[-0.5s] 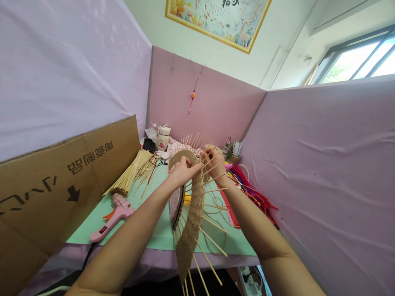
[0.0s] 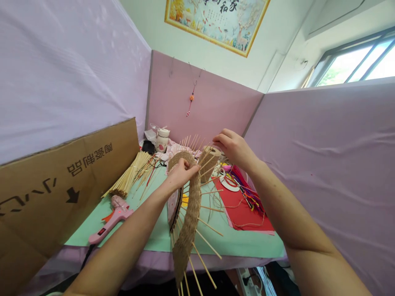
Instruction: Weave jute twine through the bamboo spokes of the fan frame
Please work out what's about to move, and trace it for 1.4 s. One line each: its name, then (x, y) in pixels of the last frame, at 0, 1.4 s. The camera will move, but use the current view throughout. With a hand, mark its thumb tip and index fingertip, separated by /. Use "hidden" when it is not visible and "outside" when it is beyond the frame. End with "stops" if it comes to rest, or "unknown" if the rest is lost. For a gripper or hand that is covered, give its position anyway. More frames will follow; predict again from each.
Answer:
loose strand of jute twine: (211, 146) (200, 160)
left hand: (199, 166)/(189, 167) (194, 173)/(198, 162)
right hand: (214, 142)/(212, 145) (194, 155)/(193, 158)

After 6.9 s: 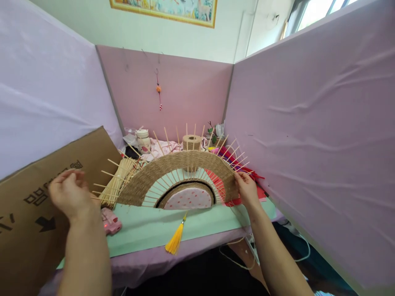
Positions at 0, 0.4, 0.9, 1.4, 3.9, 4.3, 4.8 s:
spool of jute twine: (192, 148) (192, 148) (192, 148) (192, 148) (302, 143) (227, 159) (234, 160)
left hand: (75, 174)/(79, 165) (188, 173)/(188, 156) (181, 150)/(187, 141) (181, 154)/(182, 151) (159, 159)/(158, 167) stops
right hand: (234, 172)/(236, 177) (235, 177)/(234, 179) (231, 176)/(229, 179) (231, 185)/(231, 185) (311, 145)/(322, 128) (231, 153)/(236, 147) (234, 152)/(240, 145)

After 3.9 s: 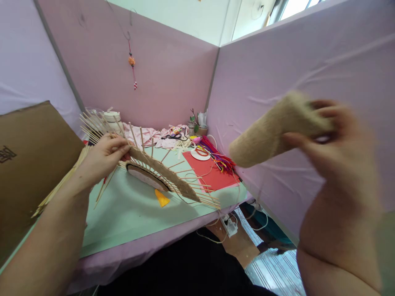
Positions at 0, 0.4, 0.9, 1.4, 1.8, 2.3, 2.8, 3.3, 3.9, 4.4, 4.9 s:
spool of jute twine: (278, 132) (208, 148) (215, 149) stops
loose strand of jute twine: (216, 230) (216, 230) (216, 230) (216, 230) (216, 230) (216, 230) (320, 204) (227, 179) (227, 178) (222, 183) (222, 183)
left hand: (131, 146)/(130, 156) (131, 146)/(130, 154) (130, 147)/(130, 153) (133, 146)/(133, 154) (133, 145)/(133, 154) (133, 146)/(132, 155) (138, 144)/(139, 149) (138, 144)/(139, 150) (138, 145)/(138, 151) stops
right hand: (284, 134)/(295, 118) (212, 142)/(217, 136) (215, 142)/(220, 135) (214, 146)/(218, 137) (234, 143)/(237, 137) (232, 162)/(232, 165) (370, 216)/(354, 219) (224, 163)/(223, 161) (227, 170)/(222, 171) (238, 193)/(234, 182) (220, 167)/(222, 164)

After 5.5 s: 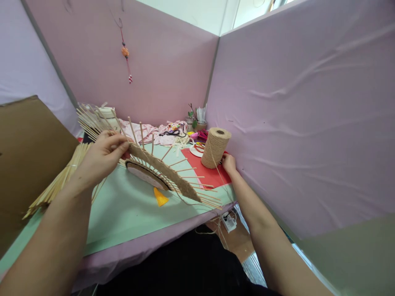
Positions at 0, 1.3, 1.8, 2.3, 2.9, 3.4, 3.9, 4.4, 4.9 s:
woven bamboo fan frame with yellow tassel: (153, 169) (155, 155) (151, 157) stops
loose strand of jute twine: (222, 185) (222, 185) (211, 163) (226, 124) (214, 210) (208, 162) (222, 150) (246, 128) (280, 82)
left hand: (130, 142)/(130, 153) (148, 129)/(151, 131) (146, 131)/(149, 134) (144, 133)/(148, 134) (142, 133)/(145, 136) (140, 134)/(142, 138) (139, 135)/(142, 139) (142, 133)/(145, 135) (140, 135)/(143, 138)
right hand: (223, 158)/(219, 157) (303, 198)/(291, 189) (206, 148)/(204, 150) (228, 109)/(230, 110) (239, 171)/(239, 174) (206, 158)/(206, 160) unknown

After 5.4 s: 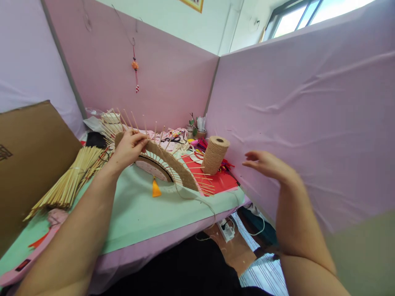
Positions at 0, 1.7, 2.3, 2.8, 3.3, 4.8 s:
loose strand of jute twine: (236, 193) (249, 120) (238, 159) (228, 195) (216, 159) (249, 104)
right hand: (242, 162)/(243, 160) (251, 87)/(248, 91) unknown

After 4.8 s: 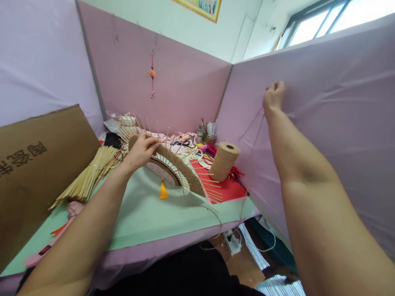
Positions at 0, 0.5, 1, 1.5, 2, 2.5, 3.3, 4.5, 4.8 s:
loose strand of jute twine: (262, 111) (309, 159) (191, 189) (179, 165) (180, 153) (185, 156) (180, 155) (213, 131) (200, 174)
left hand: (159, 143)/(160, 146) (164, 140)/(166, 141) (166, 139)/(168, 141) (167, 139)/(170, 141) (167, 139)/(171, 140) (166, 140)/(171, 138) (173, 144)/(176, 141) (174, 143)/(174, 143) (175, 141)/(175, 141)
right hand: (275, 83)/(269, 86) (308, 119)/(293, 123) (193, 183)/(189, 175) (179, 162)/(178, 164) (181, 152)/(182, 154) (185, 155)/(186, 157) (181, 158)/(180, 162) (213, 129)/(211, 133) (201, 176)/(201, 181)

